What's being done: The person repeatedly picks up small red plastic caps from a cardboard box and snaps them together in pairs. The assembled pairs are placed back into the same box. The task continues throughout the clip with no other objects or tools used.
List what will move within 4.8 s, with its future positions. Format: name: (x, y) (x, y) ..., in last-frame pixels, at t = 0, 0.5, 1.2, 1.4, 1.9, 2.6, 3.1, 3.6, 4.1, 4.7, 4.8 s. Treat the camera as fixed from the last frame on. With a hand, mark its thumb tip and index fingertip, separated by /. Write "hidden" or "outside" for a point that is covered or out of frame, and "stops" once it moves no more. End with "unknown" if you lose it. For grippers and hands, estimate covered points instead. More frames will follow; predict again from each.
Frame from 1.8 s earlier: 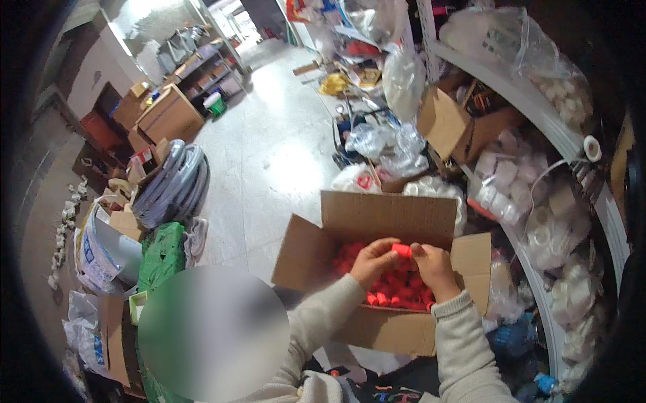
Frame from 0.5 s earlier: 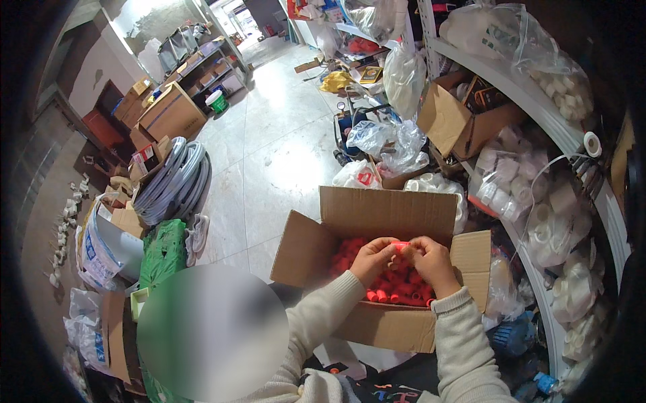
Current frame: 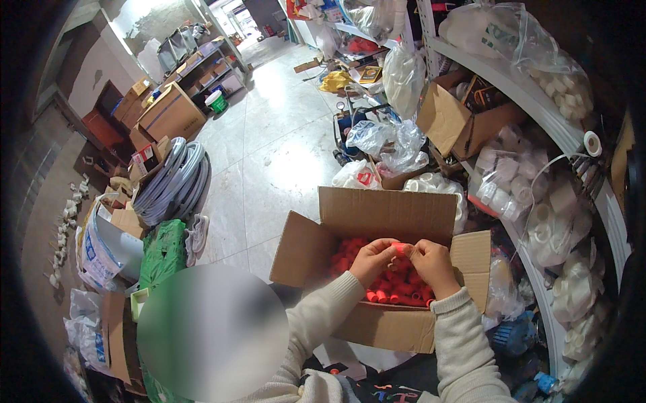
red plastic pipe coupling: (400, 248) (400, 247) (400, 246) (398, 247) (371, 241) hidden hidden hidden hidden hidden hidden
small red threaded cap: hidden hidden hidden hidden (458, 233) (464, 220) (438, 225) (406, 245) (401, 249) (397, 254) (397, 253)
left hand: (395, 246)/(399, 245) (394, 247)/(398, 244) (393, 247)/(398, 244) (393, 250)/(397, 244) (367, 241)/(366, 239) (422, 263)/(423, 254) (403, 268)/(407, 248) (394, 262)/(396, 245) (391, 258)/(394, 246) stops
right hand: (401, 254)/(413, 243) (404, 251)/(410, 246) (404, 252)/(409, 242) (405, 253)/(408, 245) (453, 235)/(456, 221) (469, 215)/(471, 208) (440, 225)/(436, 217) (412, 246)/(412, 241) (401, 257)/(404, 252) (402, 257)/(400, 245) (401, 258)/(401, 245)

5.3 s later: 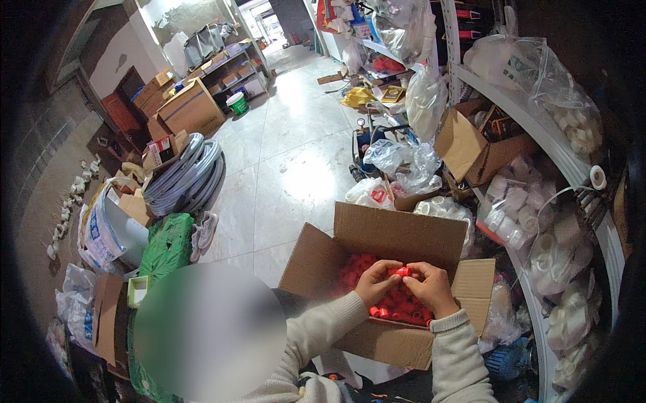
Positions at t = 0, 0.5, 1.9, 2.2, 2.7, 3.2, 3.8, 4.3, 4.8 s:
right hand: (404, 276)/(410, 272) (406, 273)/(414, 262) (409, 271)/(417, 260) (410, 270)/(416, 262) (406, 275)/(413, 262) (409, 278)/(412, 266) (406, 277)/(410, 263) (438, 260)/(446, 248) (483, 242)/(487, 236)

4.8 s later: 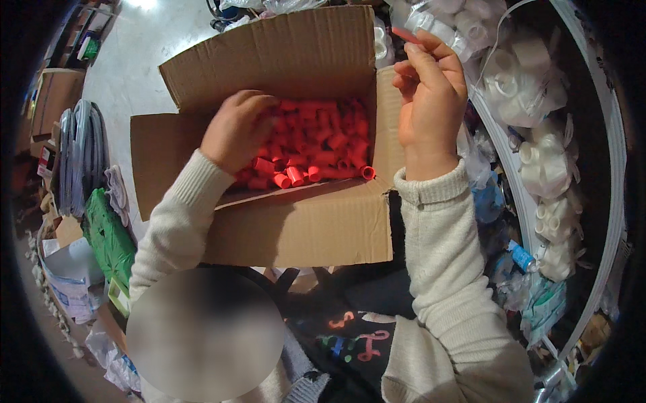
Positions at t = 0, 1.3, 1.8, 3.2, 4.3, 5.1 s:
small red threaded cap: hidden hidden (342, 57) (383, 43) (406, 37) (295, 96)
red plastic pipe coupling: hidden hidden hidden (263, 108) (332, 102) (286, 106)
left hand: (273, 119)/(275, 102) (336, 150)/(332, 147) (323, 54)/(329, 51) (245, 107)/(251, 113) (325, 109)/(331, 106) (271, 104)/(280, 94)
right hand: (417, 45)/(422, 35) (395, 37)/(394, 36) (347, 49)/(329, 44) (406, 43)/(393, 39) (423, 37)/(408, 35) (298, 105)/(302, 96)

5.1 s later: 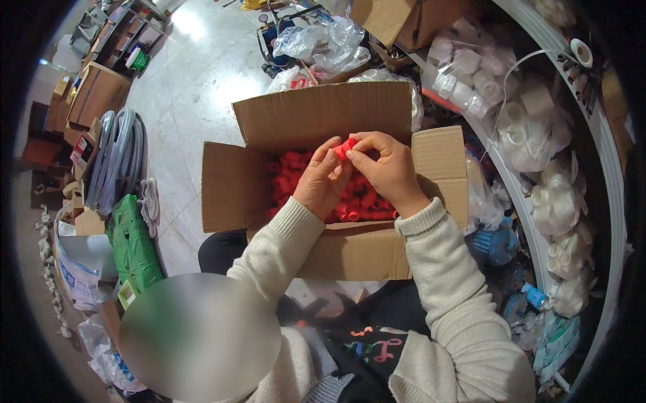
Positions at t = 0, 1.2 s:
left hand: (330, 149)/(336, 142) (352, 161)/(350, 147)
right hand: (352, 152)/(355, 146) (363, 151)/(372, 157)

